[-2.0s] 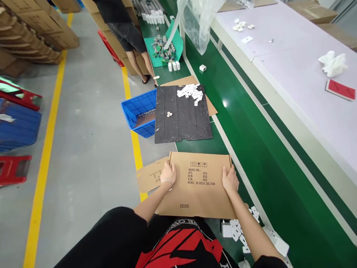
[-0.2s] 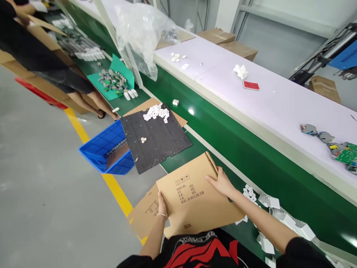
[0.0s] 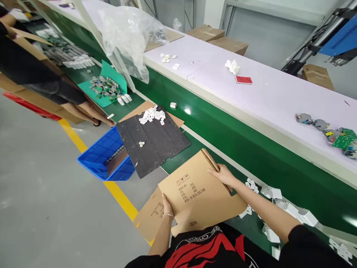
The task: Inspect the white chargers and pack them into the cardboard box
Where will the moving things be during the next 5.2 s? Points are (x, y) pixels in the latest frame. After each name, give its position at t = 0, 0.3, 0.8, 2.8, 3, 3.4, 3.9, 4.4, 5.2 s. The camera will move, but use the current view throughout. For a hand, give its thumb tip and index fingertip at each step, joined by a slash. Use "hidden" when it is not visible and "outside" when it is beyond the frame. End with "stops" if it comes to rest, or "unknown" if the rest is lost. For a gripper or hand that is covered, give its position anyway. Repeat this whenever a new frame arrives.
brown printed cardboard box: (195, 195) (194, 191) (195, 192) (199, 164) (200, 163) (200, 161) (198, 163) (199, 163) (199, 174)
right hand: (207, 171)/(212, 168) (208, 171)/(213, 168) (213, 182)/(213, 171) (232, 150)/(229, 157) (235, 149)/(228, 148) (237, 146)/(227, 150) (238, 150)/(228, 153) (227, 147)/(228, 149) (240, 162)/(230, 169)

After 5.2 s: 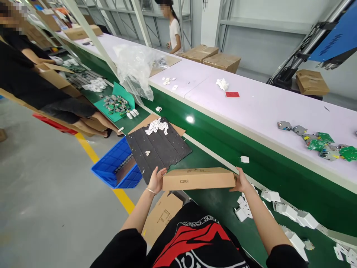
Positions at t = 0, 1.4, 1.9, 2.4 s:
brown printed cardboard box: (199, 179) hidden outside hidden

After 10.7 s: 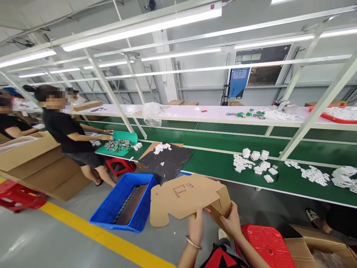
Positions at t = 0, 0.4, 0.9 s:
brown cardboard box with open lid flap: (192, 199) (211, 169) (220, 164)
left hand: (199, 201)/(209, 209) (203, 166)/(199, 157) (210, 168)/(205, 160)
right hand: (220, 211)/(226, 199) (240, 184)/(234, 173) (245, 174)/(237, 165)

